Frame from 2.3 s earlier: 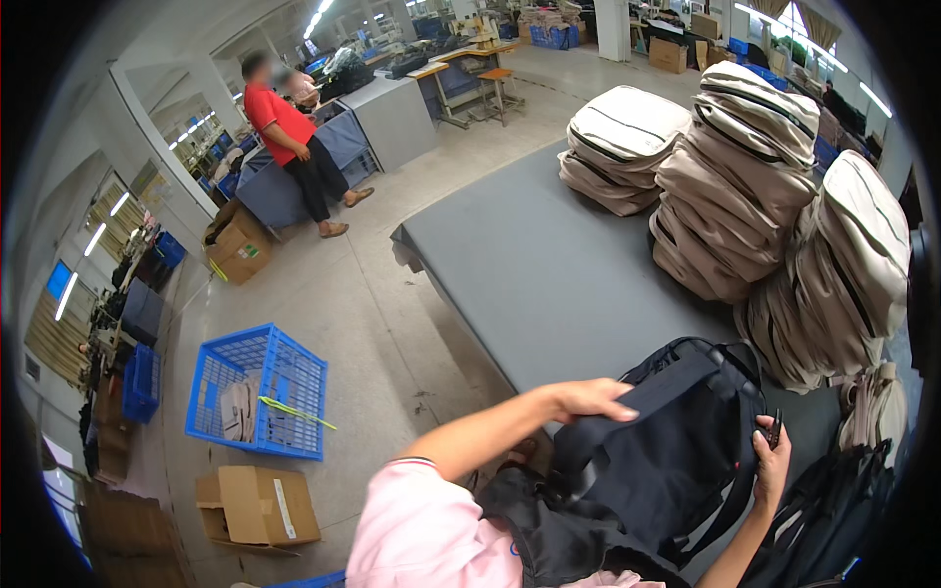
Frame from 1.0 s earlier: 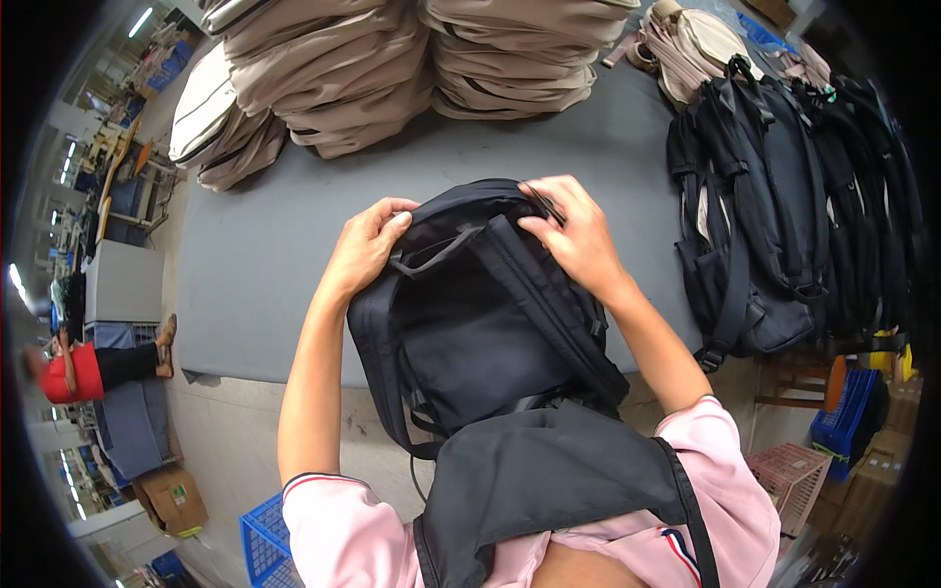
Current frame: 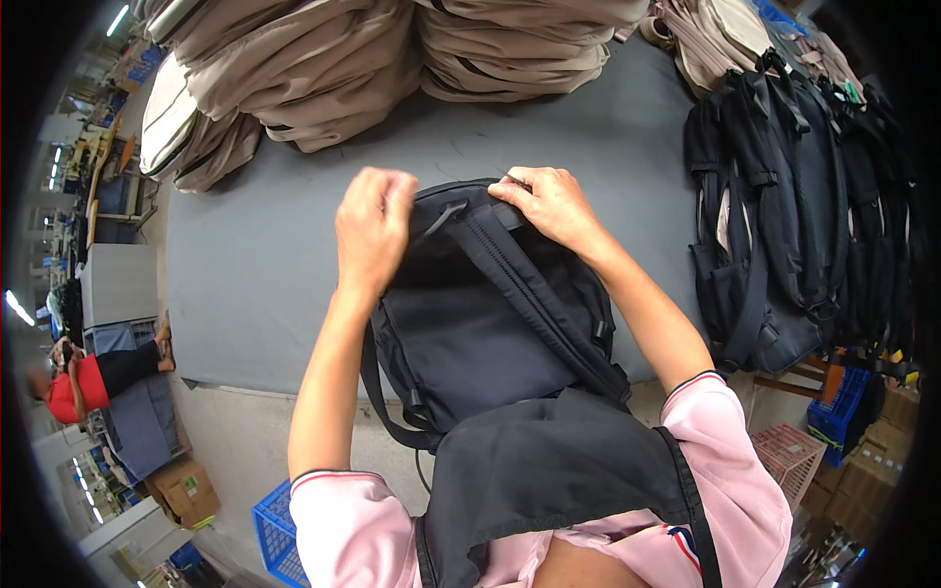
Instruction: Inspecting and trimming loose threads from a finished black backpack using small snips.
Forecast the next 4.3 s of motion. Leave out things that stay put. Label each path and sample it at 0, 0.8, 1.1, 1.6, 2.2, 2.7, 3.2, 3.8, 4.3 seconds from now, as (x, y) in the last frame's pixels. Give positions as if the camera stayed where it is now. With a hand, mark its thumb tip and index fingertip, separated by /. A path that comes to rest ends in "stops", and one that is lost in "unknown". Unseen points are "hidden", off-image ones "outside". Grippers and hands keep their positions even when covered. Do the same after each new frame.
black backpack: (488, 309) (472, 290) (468, 292) (468, 291) (465, 292) (462, 285) (453, 285) stops
small thread snips with orange cord: (518, 184) (487, 214) (478, 215) (474, 218) (474, 217) (473, 175) (474, 193) (445, 197) (448, 197)
left hand: (408, 179)/(402, 187) (430, 201)/(443, 214) (432, 207)/(444, 218) (431, 207)/(443, 219) (431, 205)/(443, 219) (413, 193)/(414, 170) (429, 170)/(429, 169) (435, 182)/(441, 165) (433, 182)/(439, 164)
right hand: (491, 187)/(504, 189) (482, 233)/(483, 199) (478, 227)/(476, 204) (477, 229)/(474, 206) (480, 224)/(478, 204) (452, 193)/(449, 184) (458, 207)/(464, 189) (471, 199)/(452, 183) (472, 196)/(457, 183)

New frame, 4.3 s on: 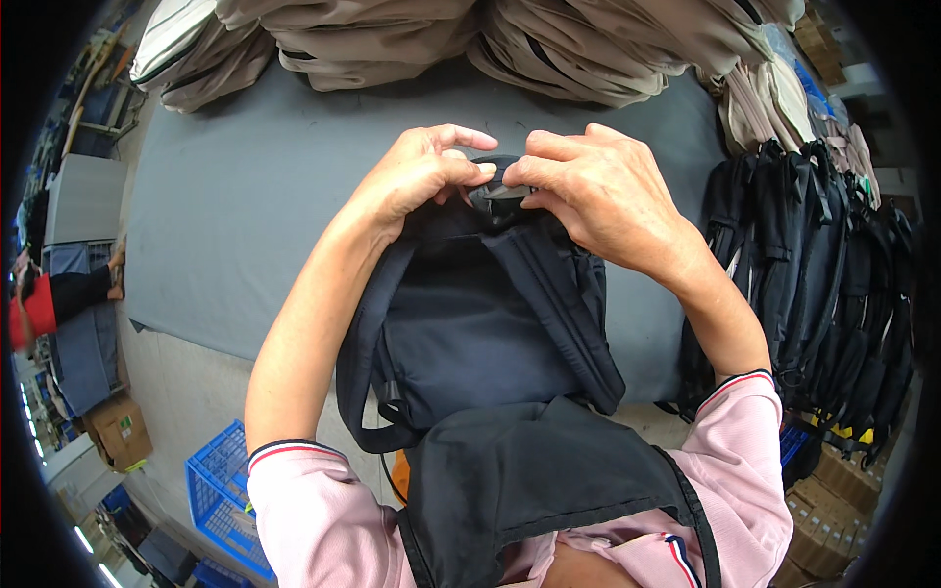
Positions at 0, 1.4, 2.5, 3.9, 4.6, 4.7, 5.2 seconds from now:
black backpack: (476, 294) (479, 264) stops
small thread snips with orange cord: (509, 193) (435, 97) (463, 124) (472, 124) (561, 178) stops
left hand: (490, 168)/(493, 148) (395, 184)/(363, 159) (435, 147)/(441, 138) (443, 147)/(445, 142) (410, 157)/(399, 144) (409, 168)/(394, 154) (425, 212)/(414, 212)
right hand: (536, 200)/(525, 181) (434, 114)/(429, 106) (470, 134)/(467, 113) (469, 131)/(471, 118) (529, 174)/(553, 163) (532, 181)/(557, 172) (537, 193)/(543, 185)

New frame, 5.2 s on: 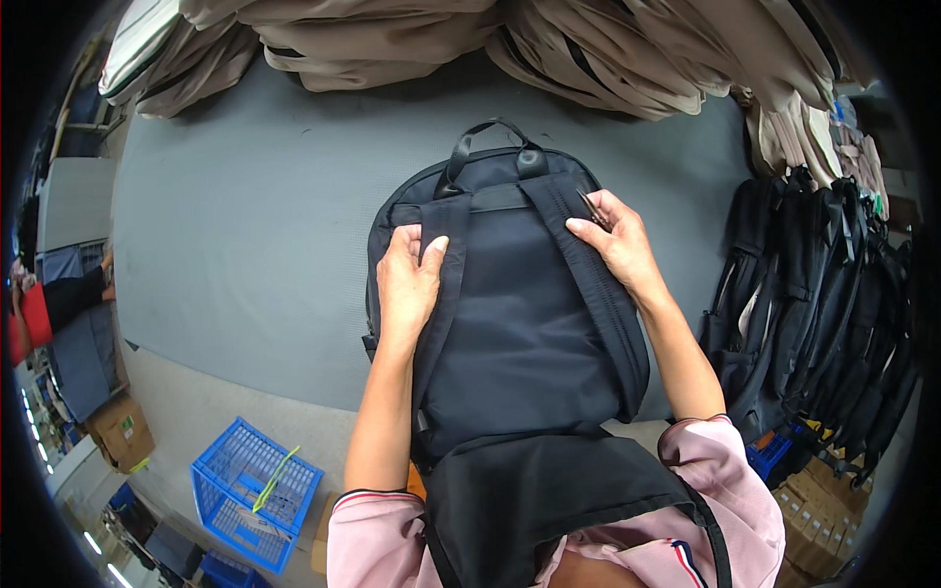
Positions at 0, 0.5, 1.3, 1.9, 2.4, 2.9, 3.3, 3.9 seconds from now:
black backpack: (503, 291) (503, 289) (508, 270) (495, 267) (480, 291) (462, 330) (470, 362) (465, 393)
small thread snips with orange cord: (594, 212) (607, 236) (608, 140) (573, 128) (544, 155) (468, 174) (447, 195) (587, 332)
left hand: (441, 237)/(428, 235) (447, 265)/(441, 253) (397, 131)/(403, 142) (386, 136)/(391, 145) (431, 222)/(390, 212) (492, 354)/(500, 340) (518, 435)/(504, 413) (565, 401)/(527, 329)
right hand: (569, 223)/(574, 212) (580, 269)/(583, 236) (570, 145)/(575, 141) (534, 127)/(549, 125) (526, 154)/(529, 140) (449, 205)/(461, 193) (439, 224)/(440, 220) (542, 330)/(562, 324)

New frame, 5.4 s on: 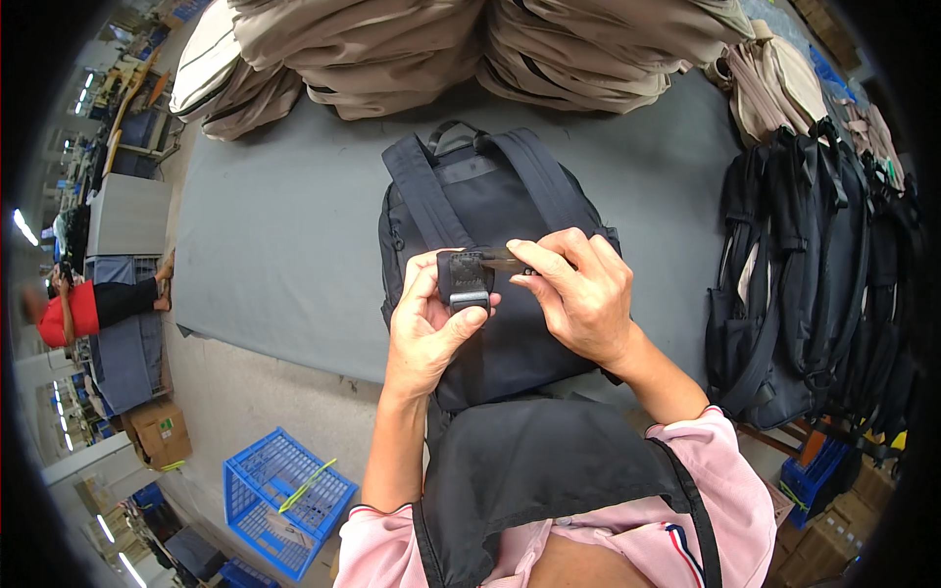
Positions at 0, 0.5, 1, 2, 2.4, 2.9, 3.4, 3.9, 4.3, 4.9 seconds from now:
small thread snips with orange cord: (504, 260) (505, 267) (511, 282) (528, 282) (527, 279) (542, 285) (502, 281) (499, 258) (516, 309) (524, 300)
left hand: (488, 307)/(472, 259) (484, 314)/(471, 268) (482, 331)/(480, 293) (502, 319)/(494, 276) (516, 317)/(501, 270) (438, 300)/(442, 279) (456, 329)/(484, 325) (509, 348)/(485, 335) (485, 336)/(473, 311) (495, 336)/(481, 314)
right hand: (525, 276)/(520, 242) (536, 279)/(523, 251) (543, 282)/(519, 268) (532, 296)/(536, 264) (538, 294)/(540, 266) (538, 298)/(547, 272) (480, 293)/(481, 284) (483, 269)/(471, 277) (520, 321)/(522, 294) (525, 309)/(529, 288)

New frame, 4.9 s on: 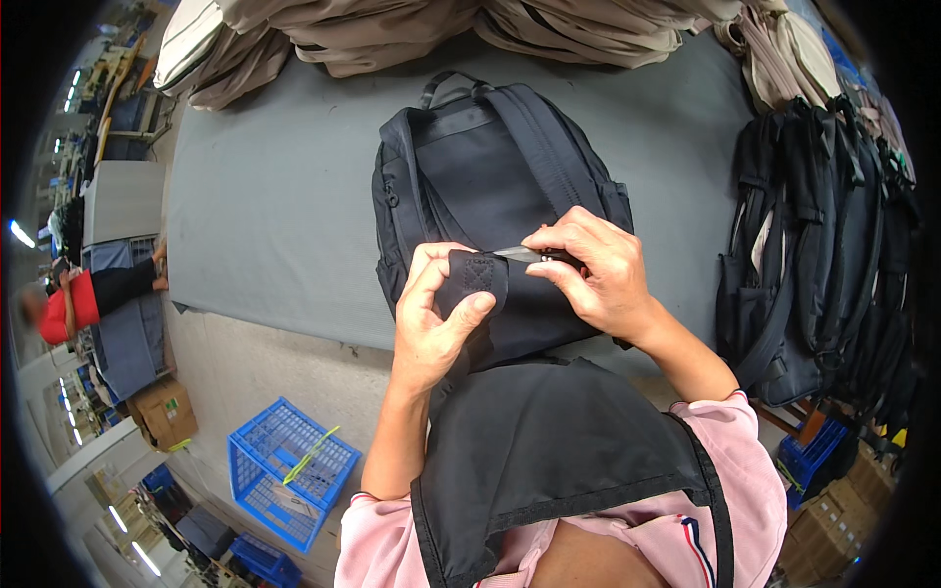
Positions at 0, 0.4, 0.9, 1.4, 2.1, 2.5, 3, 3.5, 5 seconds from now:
black backpack: (500, 223) (498, 225) (497, 237) (491, 239) (487, 260) (492, 255) (493, 247) (497, 246) (487, 248)
small thread snips with orange cord: (529, 256) (517, 260) (565, 250) (496, 309) (502, 269) (510, 347) (520, 340) (517, 340) (566, 340)
left hand: (497, 296)/(482, 271) (499, 299)/(483, 273) (484, 214)/(454, 187) (414, 314)/(415, 303) (482, 377)/(480, 333) (496, 366)/(487, 329) (495, 361)/(494, 330) (495, 360)/(490, 342) (512, 389)/(514, 344)
right hand: (530, 266)/(535, 243) (524, 273)/(525, 248) (536, 270)/(541, 246) (488, 316)/(481, 304) (492, 282)/(498, 258) (517, 349)/(513, 330) (529, 341)/(523, 324) (526, 347)/(518, 328) (544, 346)/(516, 318)

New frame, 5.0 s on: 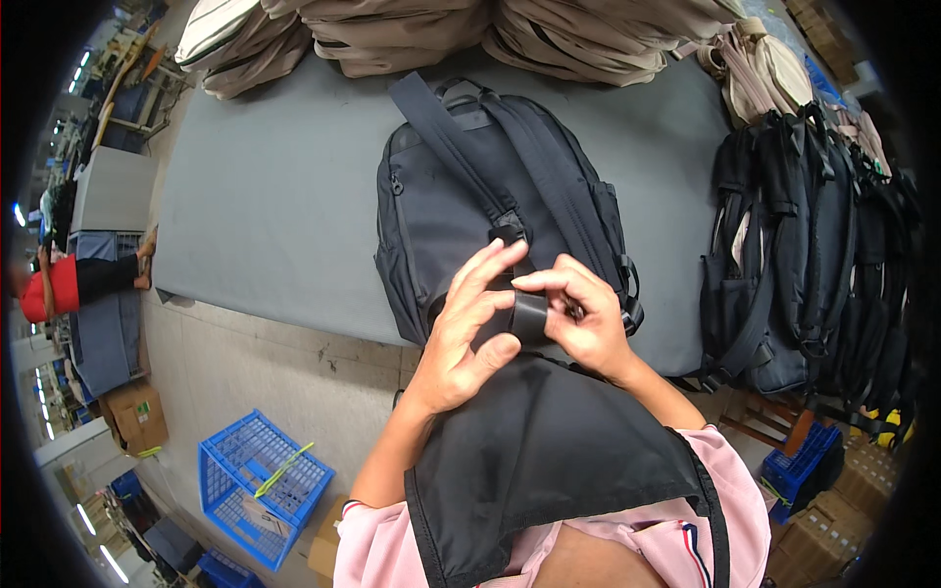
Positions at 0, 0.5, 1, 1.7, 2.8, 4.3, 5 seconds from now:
black backpack: (497, 218) (502, 219) (504, 212) (487, 224) (470, 254) (459, 249) (455, 240)
small thread snips with orange cord: (569, 306) (571, 288) (520, 274) (528, 337) (502, 376) (493, 360) (482, 384)
left hand: (523, 343)/(521, 305) (504, 284)/(479, 260) (507, 282)/(471, 240) (364, 267)/(368, 250) (474, 304)/(453, 305) (449, 299)/(439, 248) (436, 335)/(460, 326)
right hand: (548, 315)/(523, 281) (537, 275)/(538, 264) (529, 288)/(530, 264) (508, 334)/(509, 325) (483, 364)/(491, 354) (471, 344)/(483, 335) (473, 379)/(495, 372)

